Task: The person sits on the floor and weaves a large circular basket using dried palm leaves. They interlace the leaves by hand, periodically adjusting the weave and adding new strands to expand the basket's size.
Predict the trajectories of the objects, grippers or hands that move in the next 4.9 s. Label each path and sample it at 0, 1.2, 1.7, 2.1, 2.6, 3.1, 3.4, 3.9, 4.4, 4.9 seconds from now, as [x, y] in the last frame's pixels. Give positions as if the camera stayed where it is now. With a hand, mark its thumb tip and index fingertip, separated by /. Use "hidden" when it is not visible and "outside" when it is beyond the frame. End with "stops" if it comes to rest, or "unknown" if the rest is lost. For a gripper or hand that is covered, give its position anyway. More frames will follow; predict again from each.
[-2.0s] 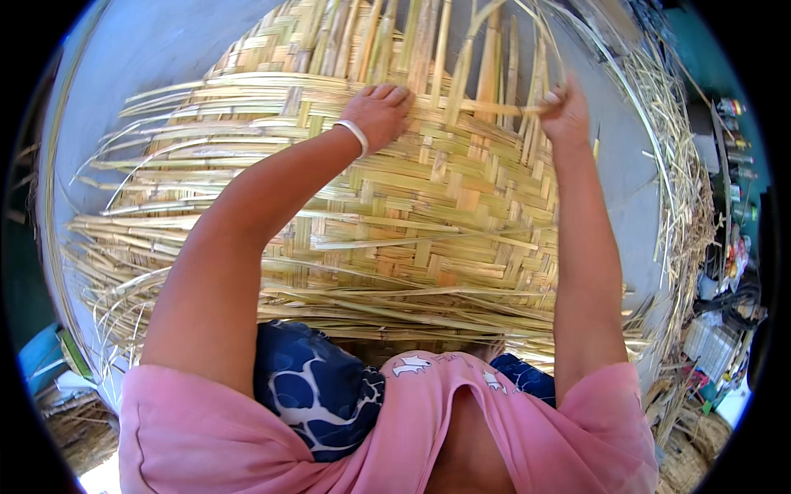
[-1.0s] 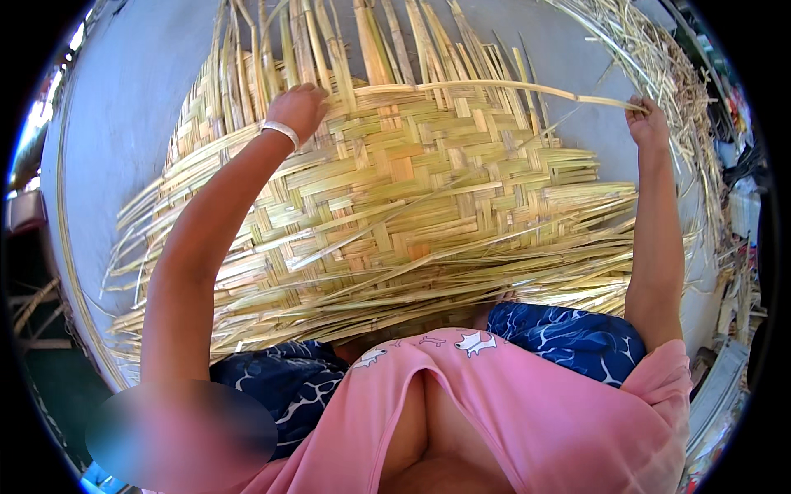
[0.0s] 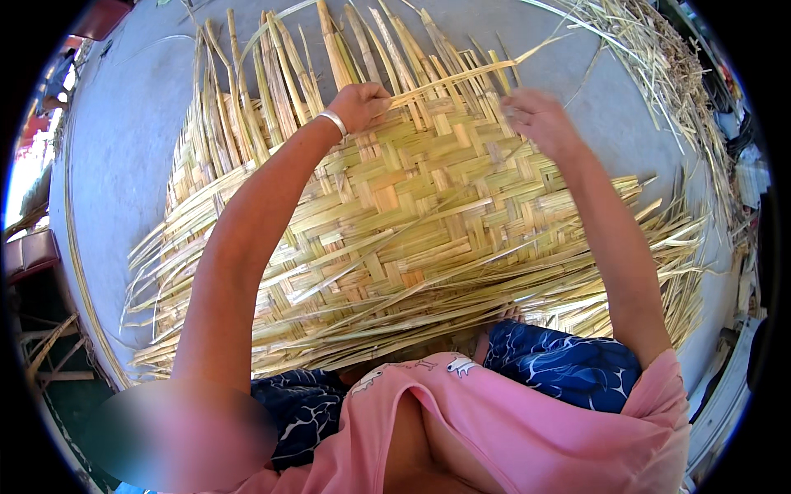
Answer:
golden split leaf strip: [476, 72] [504, 111] [513, 114] [512, 127] [510, 120] [536, 122] [405, 161] [457, 205] [467, 221] [458, 234]
left hand: [388, 102]/[386, 106] [386, 108]/[385, 108] [389, 107]/[387, 106] [386, 110]/[386, 105] [375, 102]/[377, 97] [389, 113]/[391, 97] [396, 169]/[391, 162] [391, 238]/[385, 246] [408, 303]/[403, 311] [396, 322]/[388, 327]
right hand: [519, 101]/[509, 97] [424, 109]/[422, 109] [420, 107]/[420, 108] [405, 111]/[408, 112] [399, 109]/[403, 110] [432, 145]/[428, 141] [411, 166]/[416, 160] [446, 205]/[433, 215] [430, 258]/[424, 258] [457, 221]/[459, 220]

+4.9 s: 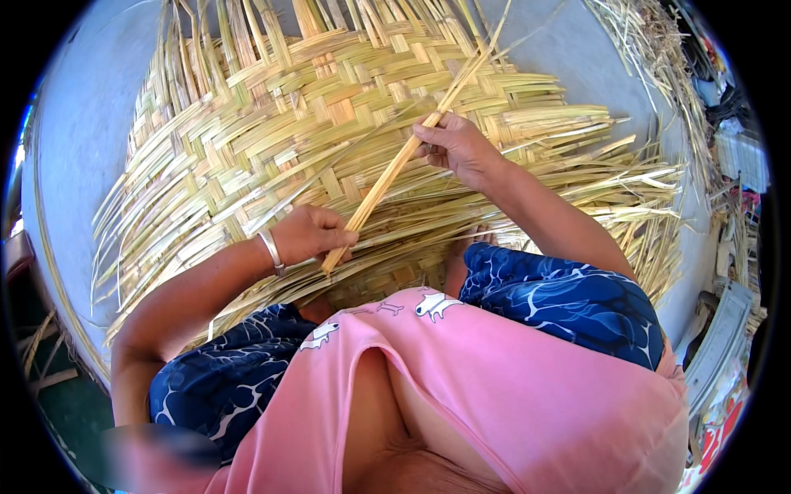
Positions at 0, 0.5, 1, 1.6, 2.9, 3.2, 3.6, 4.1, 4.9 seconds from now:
golden split leaf strip: [418, 138] [378, 137] [380, 144] [385, 139] [402, 114] [418, 87] [366, 34] [350, 43] [315, 18]
left hand: [354, 237]/[347, 246] [356, 188]/[353, 196] [372, 198]/[358, 197] [365, 220]/[358, 230] [351, 231]/[343, 238] [353, 237]/[346, 241] [343, 189]/[342, 200] [344, 132]/[349, 139] [294, 97]/[294, 80]
right hand: [417, 128]/[419, 129] [369, 149]/[361, 144] [370, 151]/[373, 156] [383, 120]/[384, 130] [407, 88]/[401, 92] [406, 89]/[407, 96] [355, 25]/[347, 17] [333, 112]/[334, 119] [309, 47]/[308, 45]

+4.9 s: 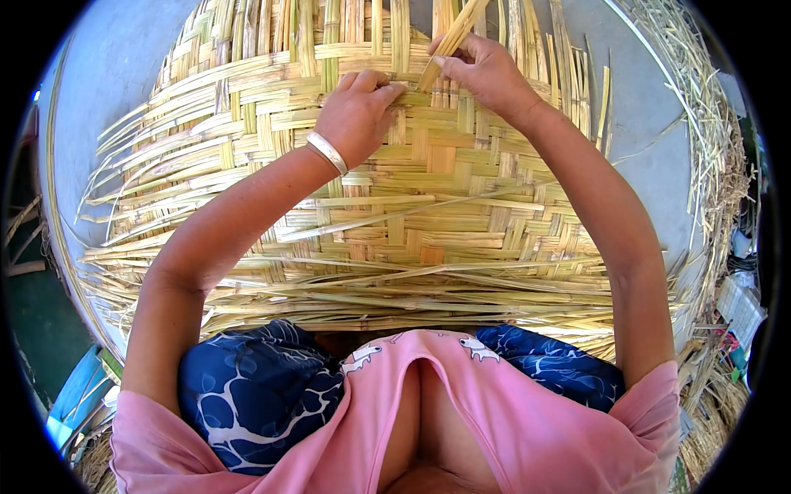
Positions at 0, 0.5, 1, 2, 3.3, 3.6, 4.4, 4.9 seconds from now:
golden split leaf strip: [460, 27] [439, 27] [424, 29] [440, 38] [426, 37] [423, 31] [414, 34] [403, 40]
left hand: [392, 108]/[399, 86] [415, 85]/[409, 76] [415, 83]/[406, 76] [403, 98]/[404, 88] [405, 66]/[402, 56] [422, 37]/[413, 36] [415, 29]/[405, 31] [407, 37]/[404, 40]
right hand: [438, 60]/[433, 52] [427, 65]/[420, 51] [418, 61]/[425, 62] [427, 61]/[429, 65] [415, 72]/[427, 76] [417, 74]/[427, 66] [414, 70]/[427, 66] [413, 69]/[421, 69]

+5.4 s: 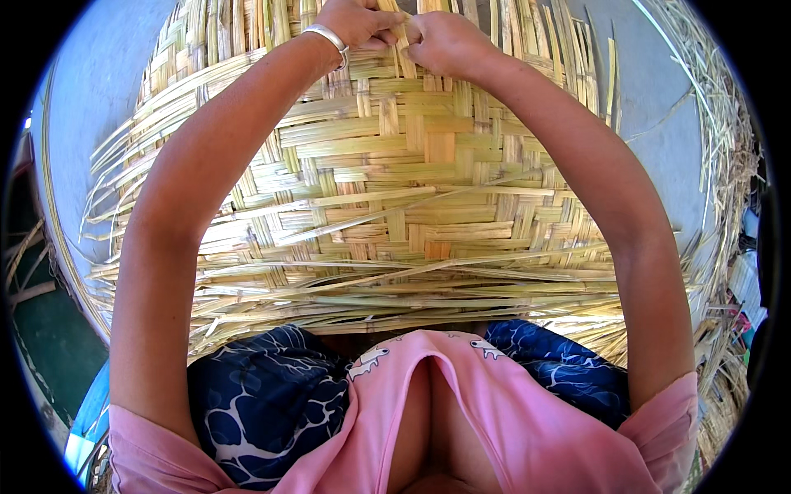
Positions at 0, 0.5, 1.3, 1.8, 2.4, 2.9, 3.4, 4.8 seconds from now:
golden split leaf strip: [397, 20] [405, 17] [426, 20] [409, 20] [418, 24] [425, 30] [429, 34] outside
left hand: [399, 18]/[395, 23] [405, 22]/[400, 27] [432, 33]/[431, 31] [413, 28]/[407, 32] [408, 34]/[399, 37] [392, 126]/[401, 98] [396, 127]/[404, 93] [412, 22]/[402, 26]
right hand: [411, 50]/[426, 48] [410, 60]/[423, 57] [419, 63]/[430, 57] [411, 67]/[421, 64] [409, 66]/[422, 59] [415, 60]/[426, 54] [417, 61]/[428, 56] [405, 54]/[418, 58]

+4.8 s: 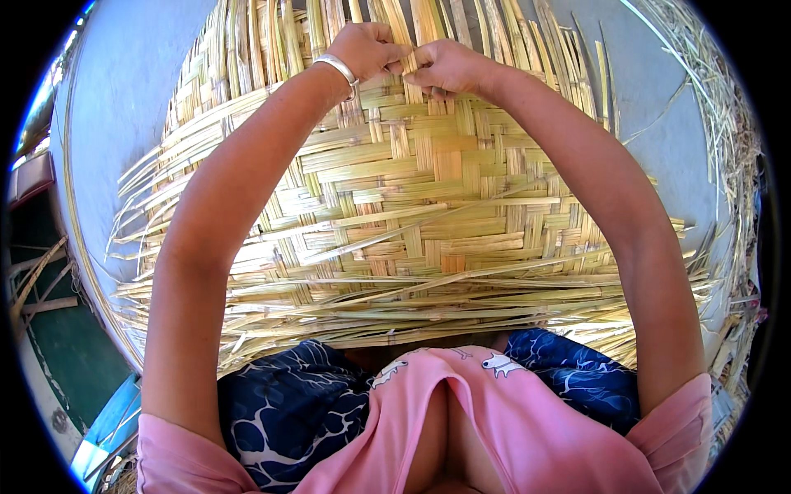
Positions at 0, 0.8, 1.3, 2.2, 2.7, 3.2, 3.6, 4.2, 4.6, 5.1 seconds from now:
golden split leaf strip: [395, 20] [451, 5] [442, 8] outside outside [473, 2] [467, 0] outside stops
long pale green leaf strip: [643, 22] [643, 22] [643, 22] [643, 22] [643, 22] [643, 22] [643, 22] [643, 22] [643, 22] outside
left hand: [410, 51]/[402, 55] [422, 54]/[428, 48] [416, 44]/[417, 41] [424, 49]/[411, 50] [424, 47]/[412, 50] [431, 60]/[418, 54] [422, 72]/[417, 47] [435, 98]/[426, 62] [381, 44]/[374, 23] outside
right hand: [408, 81]/[420, 83] [423, 44]/[420, 44] [423, 39]/[428, 38] [483, 1]/[479, 3] [448, 23]/[466, 7] [456, 16]/[466, 21] [459, 24]/[459, 24] [478, 56]/[481, 23] [463, 110]/[457, 72] [466, 113]/[461, 76]

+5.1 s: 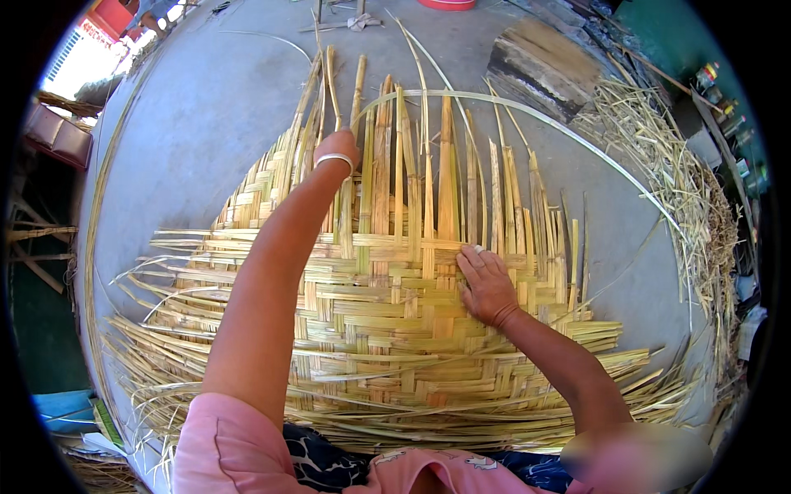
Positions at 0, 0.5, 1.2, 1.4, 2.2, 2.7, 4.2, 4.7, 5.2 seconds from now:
long pale green leaf strip: [513, 105] [492, 90] outside [201, 36] [268, 100] stops
left hand: [351, 144]/[346, 136] [324, 71]/[311, 80] [115, 0]/[121, 0] [200, 67]/[215, 46] unknown
right hand: [463, 285]/[464, 255] [466, 285]/[465, 255] [460, 280]/[457, 251] [480, 292]/[475, 264] unknown

